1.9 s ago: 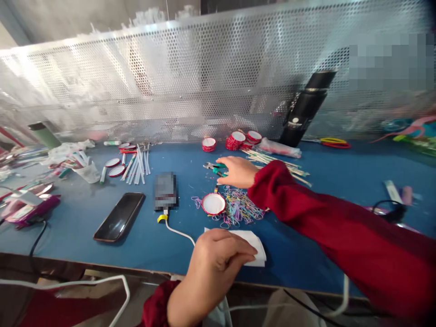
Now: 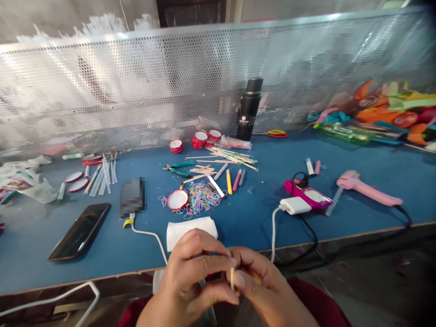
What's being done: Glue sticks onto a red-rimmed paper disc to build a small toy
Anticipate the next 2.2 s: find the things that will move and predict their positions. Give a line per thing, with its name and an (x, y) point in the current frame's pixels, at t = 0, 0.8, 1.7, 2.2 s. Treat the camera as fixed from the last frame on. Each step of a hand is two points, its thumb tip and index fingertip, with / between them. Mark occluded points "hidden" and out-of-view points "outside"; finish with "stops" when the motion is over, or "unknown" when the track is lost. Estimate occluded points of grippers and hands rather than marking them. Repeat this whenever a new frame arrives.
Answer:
short wooden stick: (232, 279) (218, 261) (209, 242) (208, 243)
left hand: (245, 306)/(241, 264) (224, 270)/(220, 251) (210, 247)/(212, 234) (207, 244)/(209, 234)
right hand: (233, 272)/(231, 280) (220, 256)/(222, 267) (237, 237)/(237, 247) (274, 226)/(273, 214)

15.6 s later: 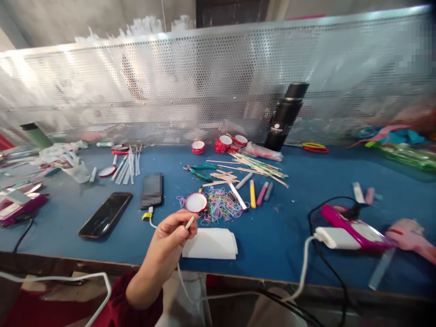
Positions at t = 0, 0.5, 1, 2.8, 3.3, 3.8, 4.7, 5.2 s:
short wooden stick: (190, 222) (181, 220) (175, 215) (209, 207) hidden hidden (208, 207) (209, 205)
red-rimmed paper disc: (196, 203) (194, 202) (199, 198) (230, 242) (228, 242) (227, 241) (227, 241) (230, 239)
left hand: (187, 225)/(194, 218) (178, 225)/(185, 216) (172, 218)/(180, 209) (208, 205)/(210, 204) unknown

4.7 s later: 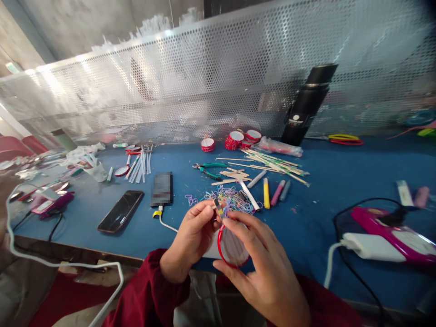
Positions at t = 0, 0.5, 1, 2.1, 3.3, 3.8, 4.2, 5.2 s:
short wooden stick: (215, 208) (215, 206) hidden hidden (207, 196) stops
red-rimmed paper disc: (233, 245) (237, 243) (239, 231) (220, 223) (220, 225) stops
left hand: (214, 207)/(218, 206) (212, 206)/(219, 203) (232, 220)/(231, 222) (209, 192)/(207, 196) (205, 190)/(215, 194) (206, 192)/(216, 193) (207, 192)/(215, 193) (207, 195)/(213, 196)
right hand: (217, 254)/(224, 221) (219, 252)/(232, 215) (230, 231)/(235, 208) (225, 212)/(231, 227) (227, 211)/(231, 225) (227, 212)/(231, 226) stops

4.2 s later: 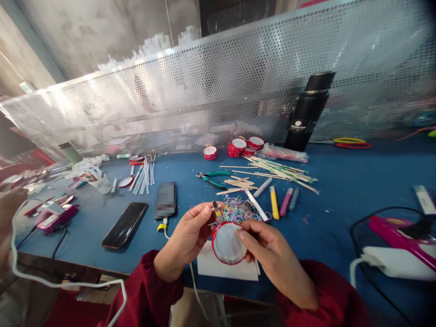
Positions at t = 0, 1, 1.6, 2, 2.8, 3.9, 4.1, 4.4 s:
red-rimmed paper disc: (229, 243) (229, 244) (235, 230) (231, 223) (226, 219) (228, 213) (229, 214) (233, 212)
left hand: (212, 206)/(221, 206) (213, 209)/(219, 209) (218, 210)/(225, 213) (223, 216)/(215, 228) (219, 211)/(212, 221) (217, 209)/(215, 214) (219, 210)/(218, 211) (224, 218)/(225, 200)
right hand: (235, 228)/(240, 242) (233, 230)/(241, 243) (242, 221)/(242, 229) (239, 224)/(238, 211) (225, 233)/(229, 205) (230, 230)/(232, 199) (232, 230)/(233, 201) (235, 227)/(239, 199)

